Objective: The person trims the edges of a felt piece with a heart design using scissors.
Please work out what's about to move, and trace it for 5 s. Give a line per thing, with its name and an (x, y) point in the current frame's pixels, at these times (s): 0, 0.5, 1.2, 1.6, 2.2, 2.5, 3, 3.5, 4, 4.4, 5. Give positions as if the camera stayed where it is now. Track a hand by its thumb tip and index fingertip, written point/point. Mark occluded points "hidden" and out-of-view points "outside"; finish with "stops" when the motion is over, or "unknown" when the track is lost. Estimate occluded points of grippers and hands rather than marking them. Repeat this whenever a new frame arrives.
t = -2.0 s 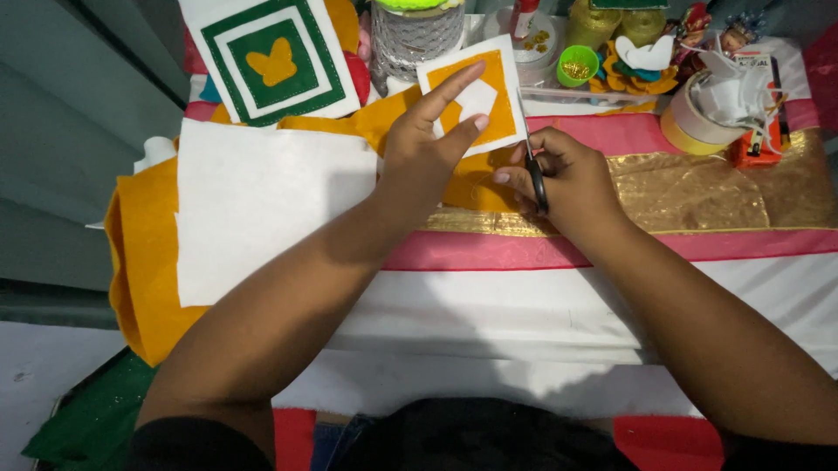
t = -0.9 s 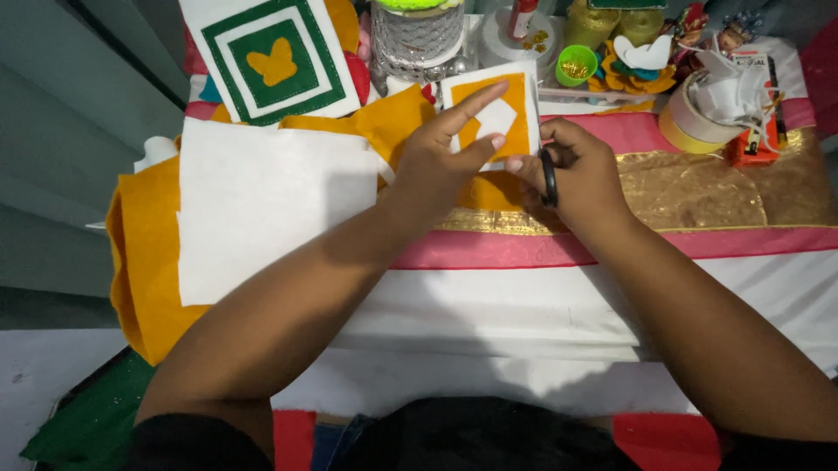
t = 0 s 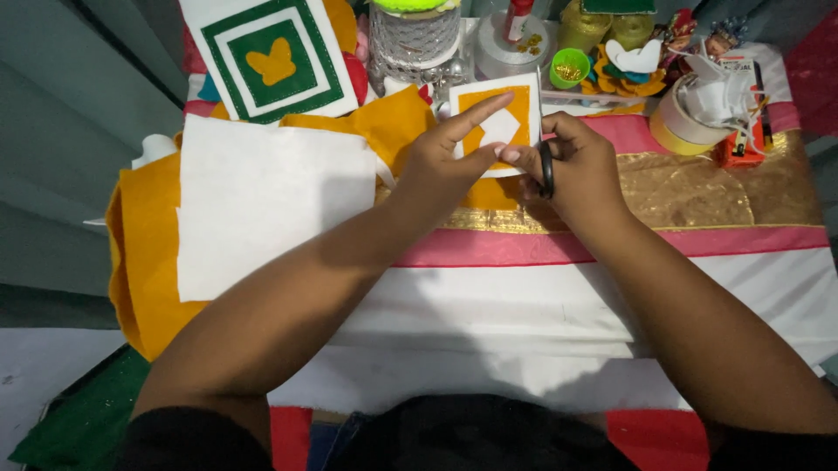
white and orange felt square with heart: (496, 126) (487, 125) (431, 78) (463, 141) (462, 138) (465, 139) (459, 129) (468, 144) (469, 144) (467, 140) (472, 137)
black-handled scissors: (543, 149) (600, 143) (588, 169) (561, 153) (598, 169) stops
thin white felt trimmings: hidden hidden (508, 137) (508, 137) (507, 145) (507, 148) (556, 136) (556, 136) (556, 136) (556, 136) hidden
left hand: (497, 158)/(507, 102) (472, 139)/(437, 46) (409, 64)/(393, 21) (448, 114)/(463, 93) (449, 120)/(455, 110) (449, 120)/(453, 110) (442, 120)/(456, 102) (450, 129)/(466, 120) (452, 131)/(469, 118) (448, 127)/(464, 115) (453, 121)/(452, 104)
right hand: (510, 150)/(526, 138) (607, 146)/(597, 98) (593, 173)/(604, 129) (557, 165)/(590, 170) (498, 176)/(496, 149) (509, 158)/(510, 149) (604, 118)/(602, 72) (513, 154)/(513, 143) (496, 156)/(502, 138) (588, 117)/(595, 84) (497, 159)/(514, 130)

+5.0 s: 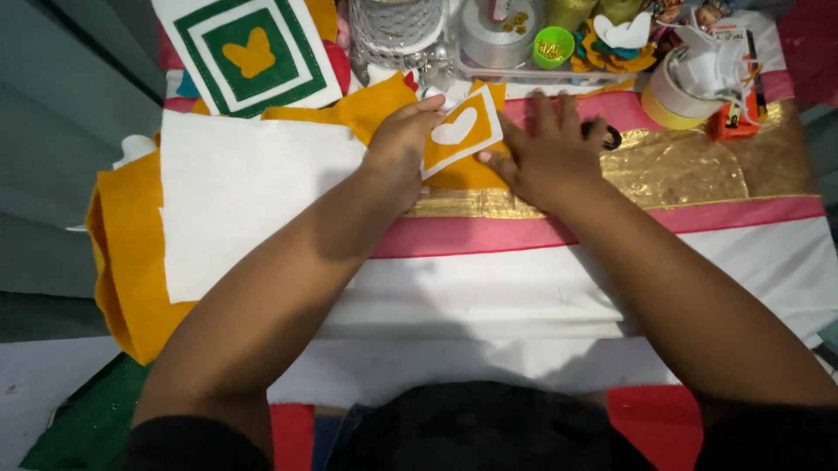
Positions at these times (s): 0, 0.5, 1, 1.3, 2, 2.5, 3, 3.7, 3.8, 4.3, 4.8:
white and orange felt square with heart: (458, 128) (451, 129) (441, 116) (468, 145) (478, 135) (497, 120) (489, 120) (486, 130) (481, 132) (490, 132) (490, 124)
plain orange felt square: (469, 167) (469, 167) (468, 165) (482, 116) (483, 132) (494, 125) (481, 129) (488, 131) (485, 129) (487, 132) (483, 120)
left hand: (438, 113)/(437, 96) (429, 123)/(439, 99) (417, 101)/(422, 77) (444, 131)/(442, 63) (454, 106)/(431, 62) (448, 112)/(466, 96) (463, 121)/(470, 110) (455, 107)/(461, 132) (455, 106)/(443, 137) (457, 115)/(471, 123) (460, 116)/(464, 117)
right hand: (484, 150)/(501, 120) (495, 140)/(502, 119) (505, 131)/(510, 127) (534, 104)/(542, 95) (515, 132)/(524, 71) (530, 111)/(552, 51) (534, 93)/(520, 84) (524, 113)/(516, 98) (519, 119)/(513, 102) (533, 98)/(527, 104) (533, 90)/(528, 104)

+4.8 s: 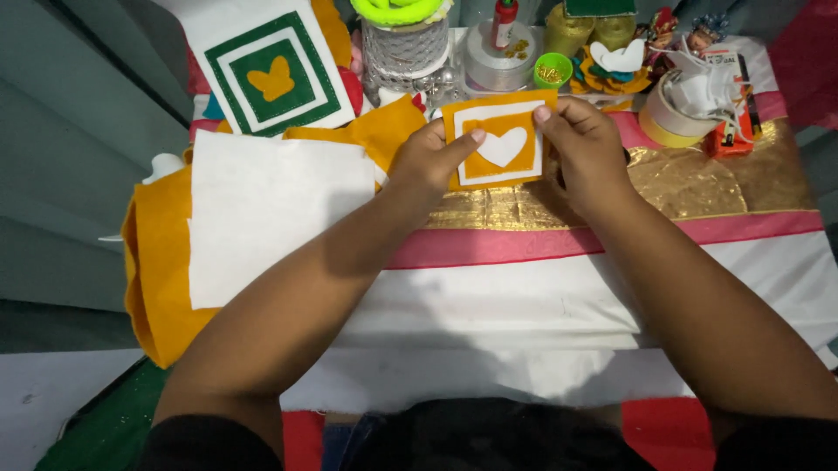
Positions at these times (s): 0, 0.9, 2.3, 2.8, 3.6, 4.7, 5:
white and orange felt square with heart: (500, 143) (501, 159) (510, 120) (512, 116) (489, 152) (493, 153) (494, 159)
black-handled scissors: (626, 157) (626, 157) (626, 157) (626, 157) (626, 157) (617, 152) (663, 129)
plain orange felt square: (499, 139) (500, 155) (512, 118) (512, 115) (490, 149) (492, 149) (494, 157)
left hand: (472, 135)/(475, 136) (468, 112)/(478, 112) (479, 127)/(471, 111) (471, 135)/(471, 111) (495, 144)/(478, 131) (477, 144)/(483, 142) (476, 148)/(480, 154)
right hand: (541, 112)/(537, 125) (515, 139)/(520, 109) (527, 132)/(541, 103) (565, 108)/(559, 95) (529, 144)/(534, 141) (640, 167)/(619, 146) (696, 151)/(652, 125)

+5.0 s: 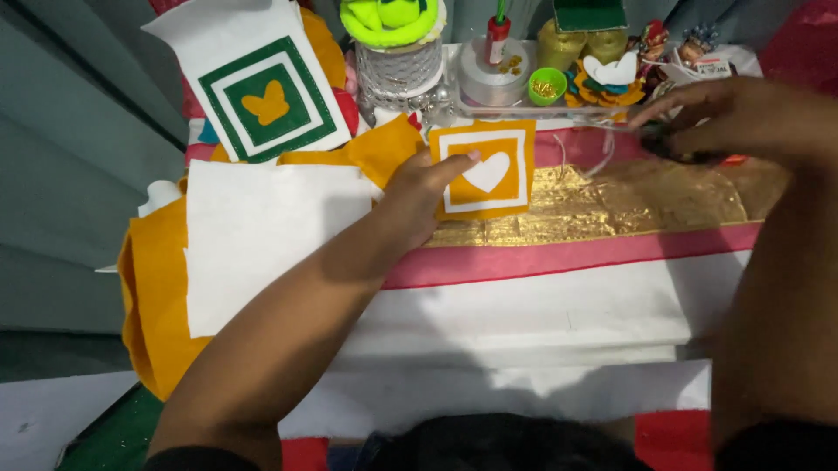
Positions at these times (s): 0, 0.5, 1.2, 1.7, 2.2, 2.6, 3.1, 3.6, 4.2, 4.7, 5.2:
white and orange felt square with heart: (483, 171) (478, 181) (489, 189) (487, 190) (482, 188) (482, 189) (493, 198) (484, 189) (488, 183) (470, 165) (464, 147)
black-handled scissors: (648, 133) (660, 122) (588, 153) (583, 154) (587, 146) (591, 129) (548, 129) (532, 140) (560, 146) (583, 113) (557, 134)
plain orange felt square: (483, 170) (476, 179) (489, 188) (487, 189) (482, 188) (482, 189) (492, 195) (484, 189) (488, 182) (470, 163) (464, 145)
left hand: (464, 162)/(469, 167) (473, 175)/(458, 166) (484, 180)/(476, 179) (482, 184)/(473, 180) (477, 180)/(456, 176) (478, 180)/(443, 173) (488, 192)/(488, 184) (477, 183)/(472, 180) (479, 178)/(479, 177) (462, 163)/(464, 157) (459, 158)/(462, 143)
right hand: (682, 154)/(638, 130) (680, 141)/(656, 108) (614, 172)/(578, 149) (611, 172)/(577, 148) (612, 168)/(579, 146) (592, 152)/(567, 107) (533, 158)/(550, 115) (524, 175)/(533, 128) (553, 170)/(549, 118) (587, 135)/(585, 87) (532, 167)/(550, 119)

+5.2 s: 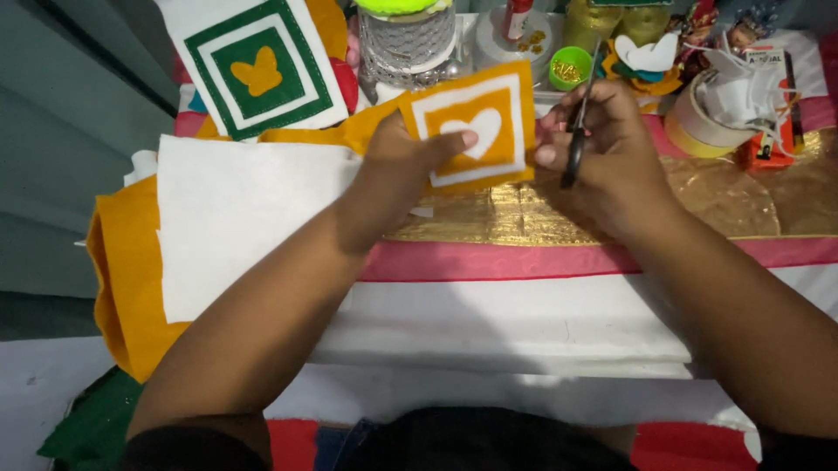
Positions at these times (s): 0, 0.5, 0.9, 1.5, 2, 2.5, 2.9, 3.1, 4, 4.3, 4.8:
white and orange felt square with heart: (471, 131) (484, 151) (478, 152) (496, 175) (473, 142) (481, 155) (488, 166) (463, 131) (438, 105) stops
black-handled scissors: (580, 120) (572, 126) (583, 121) (579, 125) (577, 116) (587, 117) (593, 113) (610, 109) (525, 178) (524, 174) (530, 168)
plain orange felt square: (471, 128) (485, 148) (478, 150) (496, 173) (473, 140) (481, 154) (488, 163) (463, 130) (438, 102) stops
left hand: (464, 144)/(470, 126) (476, 168)/(486, 149) (469, 170)/(481, 146) (488, 190)/(465, 173) (466, 163)/(479, 131) (471, 176)/(484, 143) (478, 183)/(486, 160) (456, 150)/(459, 137) (435, 128)/(434, 94) (435, 128)/(437, 98) (436, 129)/(439, 101)
right hand: (549, 156)/(574, 102) (541, 161)/(568, 104) (551, 150)/(578, 95) (548, 144)/(587, 90) (554, 146)/(584, 88) (557, 134)/(589, 88) (561, 128)/(599, 75) (573, 115)/(597, 77) (502, 211)/(509, 188) (499, 206)/(508, 191) (505, 192)/(511, 178)

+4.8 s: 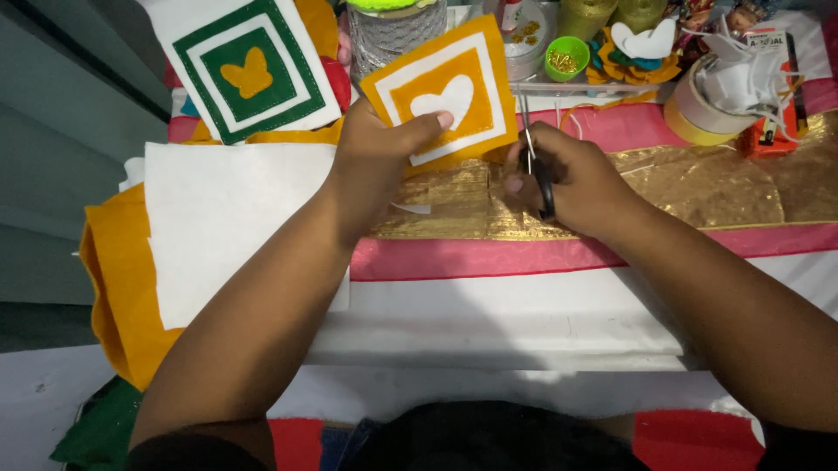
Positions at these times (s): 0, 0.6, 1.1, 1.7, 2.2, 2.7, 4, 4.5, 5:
white and orange felt square with heart: (443, 99) (436, 95) (434, 94) (445, 104) (448, 107) (448, 105) (463, 124) (467, 134) (466, 132)
plain orange felt square: (443, 97) (436, 93) (434, 91) (445, 102) (449, 105) (448, 104) (463, 123) (467, 132) (466, 131)
left hand: (435, 120)/(438, 91) (433, 118)/(437, 89) (432, 118)/(428, 85) (438, 127)/(439, 98) (459, 133)/(444, 92) (460, 130)/(445, 89) (475, 147)/(462, 109) (476, 158)/(465, 122) (473, 155)/(462, 116)
right hand: (507, 184)/(513, 170) (500, 199)/(511, 186) (498, 196)/(512, 183) (501, 194)/(507, 178) (497, 190)/(510, 173) (498, 187)/(511, 172) (498, 185)/(515, 166) (499, 174)/(519, 162) (505, 173)/(522, 163)

